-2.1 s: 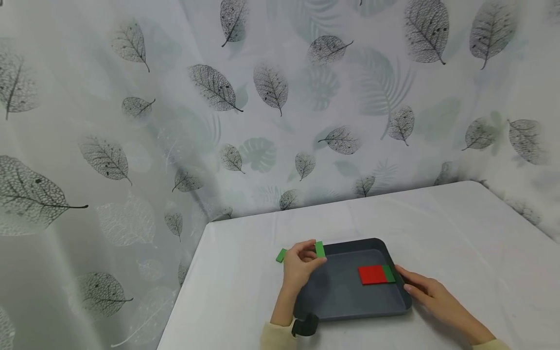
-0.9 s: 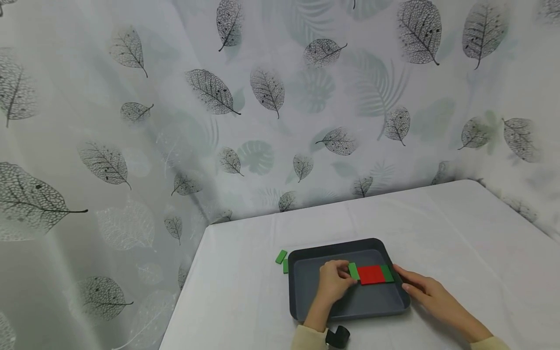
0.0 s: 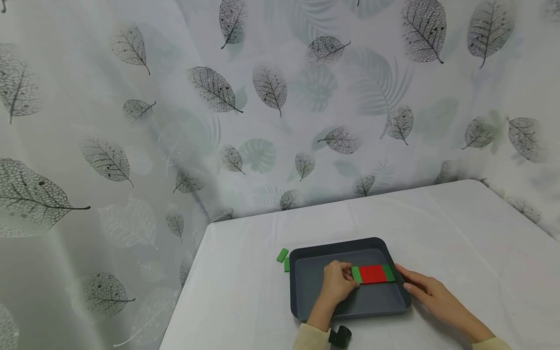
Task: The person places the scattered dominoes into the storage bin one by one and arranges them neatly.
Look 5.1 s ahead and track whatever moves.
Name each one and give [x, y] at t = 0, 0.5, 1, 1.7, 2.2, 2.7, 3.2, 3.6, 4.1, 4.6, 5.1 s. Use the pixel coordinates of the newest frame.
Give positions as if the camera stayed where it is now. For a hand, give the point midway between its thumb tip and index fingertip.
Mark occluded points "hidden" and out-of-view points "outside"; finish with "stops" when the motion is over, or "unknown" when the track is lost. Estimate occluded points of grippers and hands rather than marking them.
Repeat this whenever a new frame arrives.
light green domino: [283, 255] [283, 255] [283, 255] [283, 255] [281, 255] [282, 256] [274, 249] [278, 240] [299, 242] [336, 255] [345, 265]
left hand: [357, 275] [358, 274] [307, 239] [282, 254] [285, 257] [284, 257] [276, 250] [280, 241] [302, 242] [338, 256] [348, 266]

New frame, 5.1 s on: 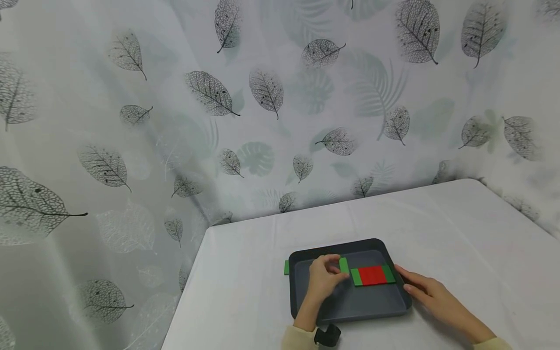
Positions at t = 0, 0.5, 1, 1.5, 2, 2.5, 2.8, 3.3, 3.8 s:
light green domino: [344, 266] [347, 272] [348, 276] stops
left hand: [347, 267] [349, 273] [350, 277] [350, 278] [340, 259] [278, 242] [286, 259] [289, 266] [289, 267]

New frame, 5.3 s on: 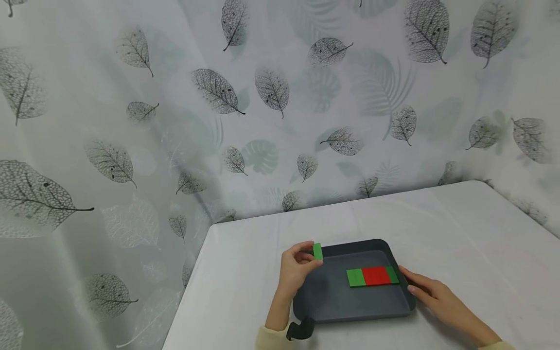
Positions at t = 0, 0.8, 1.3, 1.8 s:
light green domino: [318, 252] [340, 270] [343, 276] [344, 279]
left hand: [320, 253] [341, 270] [344, 277] [346, 280]

